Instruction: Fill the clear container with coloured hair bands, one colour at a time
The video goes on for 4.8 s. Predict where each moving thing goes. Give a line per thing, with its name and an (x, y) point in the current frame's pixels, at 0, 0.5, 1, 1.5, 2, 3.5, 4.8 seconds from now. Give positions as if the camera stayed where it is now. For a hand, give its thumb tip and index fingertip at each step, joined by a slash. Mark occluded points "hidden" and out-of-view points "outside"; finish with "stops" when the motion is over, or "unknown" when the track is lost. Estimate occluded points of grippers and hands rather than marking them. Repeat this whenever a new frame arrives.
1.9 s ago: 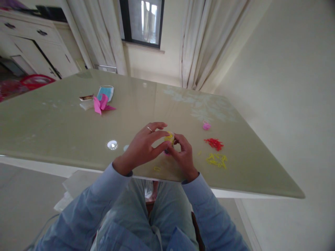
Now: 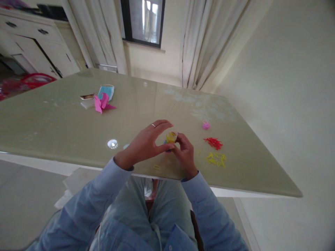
clear plastic container: (170, 140) (169, 140) (145, 131) (133, 128) (135, 129) (140, 136) (139, 135)
left hand: (172, 146)/(174, 128) (171, 149)/(169, 135) (149, 141)/(145, 131) (137, 135)/(134, 129) (137, 135)/(135, 128) (143, 142)/(140, 134) (143, 142)/(139, 134)
right hand: (169, 143)/(170, 134) (168, 146)/(170, 134) (169, 144)/(172, 133) (156, 169)/(156, 165) (156, 145)/(155, 148) (210, 150)/(210, 153) (215, 155)/(211, 156)

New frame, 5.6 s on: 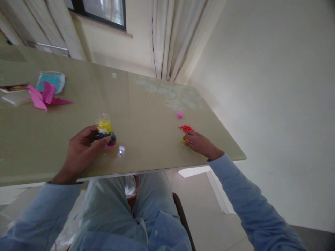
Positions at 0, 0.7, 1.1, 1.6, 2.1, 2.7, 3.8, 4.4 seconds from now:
clear plastic container: (106, 131) (107, 131) (107, 132) (151, 143) stops
bunch of yellow hair bands: (185, 141) (185, 141) (193, 136) (189, 132) (167, 129) (159, 130) (158, 140) (157, 139)
left hand: (112, 138)/(106, 130) (113, 137)/(106, 130) (112, 138)/(106, 131) (151, 150)/(149, 140) (152, 150)/(151, 138) stops
right hand: (185, 141)/(183, 142) (186, 140)/(186, 143) (191, 134)/(190, 135) (190, 130)/(190, 132) (168, 129)/(168, 128) (162, 129)/(160, 129) (162, 137)/(154, 137) (164, 135)/(156, 129)

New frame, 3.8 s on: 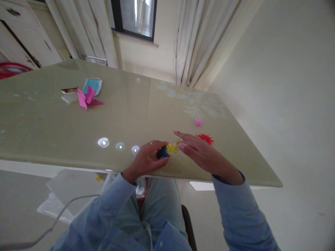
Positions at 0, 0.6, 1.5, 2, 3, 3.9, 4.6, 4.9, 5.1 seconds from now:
clear plastic container: (168, 150) (168, 149) (165, 150) (166, 149) (170, 140) (167, 133) stops
left hand: (167, 157)/(169, 145) (167, 157)/(168, 144) (167, 156)/(168, 145) (167, 157)/(168, 145) (165, 149)/(160, 138) (198, 153)/(205, 153) (207, 149)/(205, 152) (204, 147)/(203, 151) (203, 147)/(204, 150)
right hand: (179, 145)/(171, 144) (181, 143)/(174, 136) (168, 154)/(166, 147) (170, 155)/(166, 143) (167, 144)/(169, 137) (160, 135)/(170, 132) (162, 133)/(168, 132) stops

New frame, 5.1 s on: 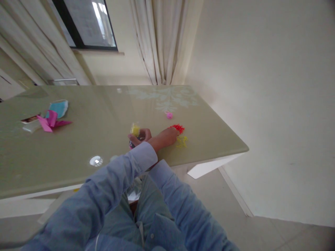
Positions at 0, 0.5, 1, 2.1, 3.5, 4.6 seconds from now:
clear plastic container: (135, 134) (135, 134) (133, 135) (132, 136) hidden (123, 141)
bunch of yellow hair bands: (181, 142) (182, 142) (182, 141) (183, 141) (108, 137) (108, 137)
left hand: (175, 137)/(177, 139) (178, 139)/(179, 141) (178, 139)/(180, 139) (178, 142)/(179, 144) (120, 135)/(124, 137) (114, 133)/(117, 135)
right hand: (129, 134)/(138, 132) (129, 134)/(137, 133) (127, 134)/(135, 133) (127, 136)/(134, 134) (130, 140)/(134, 136) (119, 149)/(125, 140)

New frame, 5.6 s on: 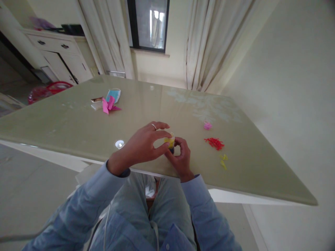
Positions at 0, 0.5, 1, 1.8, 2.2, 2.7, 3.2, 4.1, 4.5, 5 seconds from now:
clear plastic container: (170, 144) (169, 146) (169, 144) (169, 142) (169, 140) (160, 137) (157, 137) (153, 135) stops
left hand: (169, 143)/(173, 139) (166, 151)/(166, 148) (168, 148)/(168, 148) (170, 155)/(168, 131) (169, 153)/(165, 134) (161, 149)/(161, 138) (156, 147)/(157, 140) stops
right hand: (165, 146)/(171, 141) (165, 148)/(170, 142) (166, 146)/(171, 139) (165, 146)/(171, 138) (166, 145)/(171, 138) (176, 142)/(175, 137) (205, 163)/(206, 157) (221, 166)/(219, 155) (222, 161)/(216, 157) (223, 158)/(222, 161)

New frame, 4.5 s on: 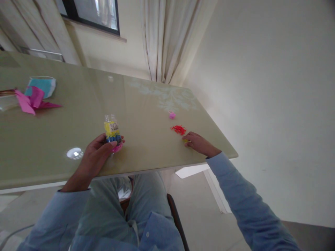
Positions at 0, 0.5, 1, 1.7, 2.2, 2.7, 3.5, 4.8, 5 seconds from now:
clear plastic container: (113, 132) (112, 133) (114, 133) (131, 144) (132, 144) (132, 144) (129, 141) (127, 145) (127, 144)
small bunch of yellow hair bands: (186, 141) (187, 141) (190, 132) (138, 129) (118, 135) (120, 137) (101, 131) (119, 142) (118, 142)
left hand: (118, 142)/(117, 136) (119, 142)/(117, 136) (120, 142)/(119, 137) (129, 156)/(130, 141) (129, 156)/(130, 142) (129, 156)/(130, 142) (127, 154)/(128, 139) stops
right hand: (185, 143)/(181, 142) (186, 141)/(186, 143) (190, 130)/(190, 130) (147, 128)/(149, 125) (136, 133)/(137, 134) (135, 134)/(137, 136) (130, 127)/(126, 129) (124, 152)/(124, 142) (125, 149)/(124, 139)

